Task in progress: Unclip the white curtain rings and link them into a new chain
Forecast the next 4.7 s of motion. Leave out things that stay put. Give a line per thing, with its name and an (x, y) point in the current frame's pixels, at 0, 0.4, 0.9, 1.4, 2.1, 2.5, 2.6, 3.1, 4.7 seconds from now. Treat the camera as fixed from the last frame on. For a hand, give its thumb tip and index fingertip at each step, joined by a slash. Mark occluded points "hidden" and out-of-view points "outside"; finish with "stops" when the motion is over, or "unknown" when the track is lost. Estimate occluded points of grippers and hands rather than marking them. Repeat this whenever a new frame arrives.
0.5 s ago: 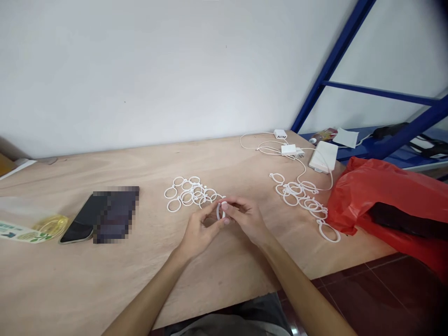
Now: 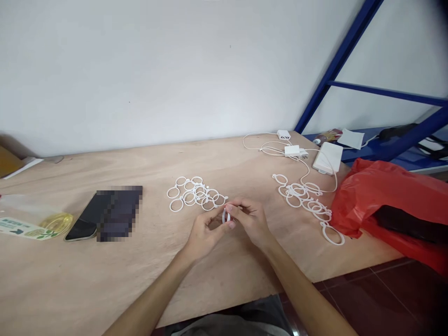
white curtain ring: (226, 216) (216, 213) (211, 210) (211, 210) hidden hidden hidden hidden hidden
white curtain ring: (285, 190) (285, 190) (278, 194) (249, 196) (212, 200) (215, 203) (219, 205) (223, 212) hidden
left hand: (235, 221)/(236, 208) (218, 217)/(217, 200) (191, 197)/(185, 183) (157, 188)/(137, 180) (216, 204)/(211, 188) (224, 207)/(226, 198) (227, 210)/(231, 200) (228, 216)/(235, 214) (212, 201)/(222, 201)
right hand: (227, 205)/(225, 212) (262, 203)/(260, 199) (274, 202)/(273, 199) (249, 204)/(247, 203) (217, 208)/(213, 209) (221, 205)/(218, 200) (222, 203)/(219, 199) (224, 204)/(223, 210) (225, 213)/(221, 216)

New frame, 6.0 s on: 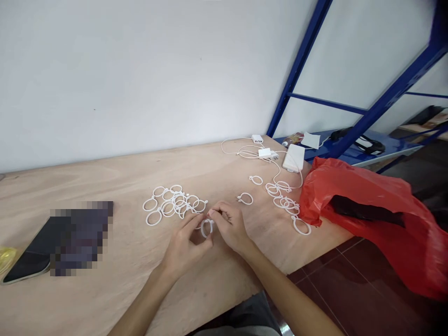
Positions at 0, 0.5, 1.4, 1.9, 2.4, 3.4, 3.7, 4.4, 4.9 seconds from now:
white curtain ring: (206, 228) (194, 216) hidden hidden hidden hidden hidden hidden hidden
white curtain ring: (246, 199) (238, 200) (206, 224) (198, 234) (199, 227) hidden hidden hidden hidden
white curtain ring: (256, 180) (256, 180) (256, 180) (256, 180) (250, 185) (201, 222) (205, 227) (200, 219) (207, 226)
left hand: (207, 233)/(211, 220) (193, 221)/(198, 204) (210, 230)/(214, 219) (201, 225)/(204, 207) (204, 234)/(203, 204) (207, 227)/(204, 225) (209, 231)/(203, 238) (202, 225)/(202, 211) (192, 221)/(193, 202)
right hand: (213, 209)/(211, 220) (237, 204)/(236, 206) (207, 218)/(206, 222) (229, 198)/(225, 196) (250, 187)/(248, 188) (201, 214)/(199, 208) (201, 215)/(202, 225) (207, 210)/(204, 212) (262, 191)/(264, 189)

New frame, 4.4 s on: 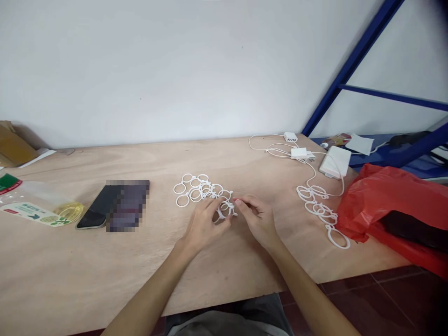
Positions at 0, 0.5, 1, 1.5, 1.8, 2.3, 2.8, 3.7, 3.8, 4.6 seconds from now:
white curtain ring: (225, 209) (231, 217) (231, 217) (231, 217) (231, 217) (231, 217) hidden hidden hidden hidden
white curtain ring: (305, 191) (300, 192) (300, 189) (298, 171) (232, 190) (220, 201) (226, 208) stops
left hand: (228, 215)/(229, 202) (219, 209)/(221, 191) (217, 207)/(219, 192) (220, 206)/(221, 192) (223, 200)/(216, 185) (223, 202)/(230, 196) (233, 213)/(231, 208) (237, 218)/(235, 204) (236, 217)/(235, 204) (236, 217)/(236, 208)
right hand: (237, 201)/(233, 203) (293, 192)/(295, 191) (294, 189)/(298, 192) (290, 177)/(291, 177) (237, 200)/(237, 197) (228, 206)/(225, 201) (230, 204)/(233, 209) (232, 199)/(233, 205) (231, 200)/(230, 202) (231, 201)/(230, 207)

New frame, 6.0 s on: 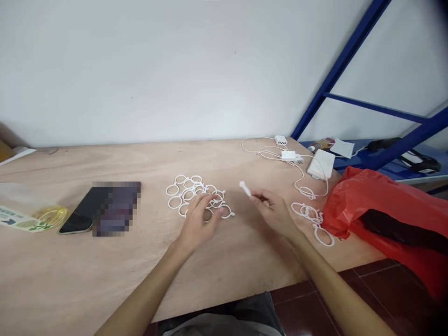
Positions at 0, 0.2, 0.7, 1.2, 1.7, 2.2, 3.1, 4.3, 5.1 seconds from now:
white curtain ring: (246, 189) (213, 198) (221, 205) (224, 209) hidden hidden hidden hidden hidden
white curtain ring: (299, 209) (299, 209) (299, 209) (299, 209) (299, 209) (292, 203) (213, 199) hidden hidden
white curtain ring: (310, 214) (310, 214) (310, 214) (310, 214) (310, 214) (310, 214) (310, 214) (310, 214) (252, 196)
left hand: (220, 208)/(219, 196) (219, 203)/(214, 189) (226, 213)/(229, 206) (227, 216)/(229, 217) (220, 216)/(223, 198) (219, 213)/(221, 197) (219, 204)/(220, 196) (219, 214)/(219, 194) (216, 206)/(219, 197)
right hand: (253, 197)/(248, 196) (219, 207)/(214, 208) (223, 203)/(218, 200) (224, 203)/(222, 208) (254, 197)/(251, 195) (292, 208)/(289, 211) (220, 204)/(217, 203) (274, 204)/(273, 202) (254, 204)/(252, 202)

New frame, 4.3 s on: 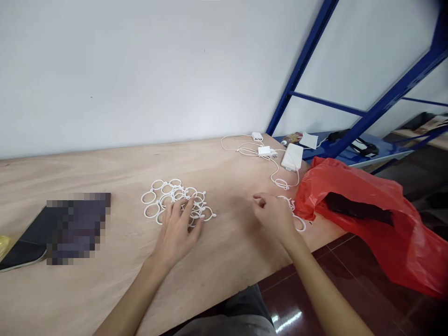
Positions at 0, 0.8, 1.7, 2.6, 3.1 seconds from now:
white curtain ring: (285, 202) (228, 195) (201, 208) (197, 210) hidden
left hand: (199, 217)/(197, 197) (194, 209)/(197, 199) (193, 207)/(200, 196) (204, 217)/(207, 216) (196, 213)/(195, 199)
right hand: (252, 199)/(251, 198) (232, 202)/(231, 200) (198, 208)/(203, 206) (199, 203)/(198, 209) (240, 196)/(237, 195)

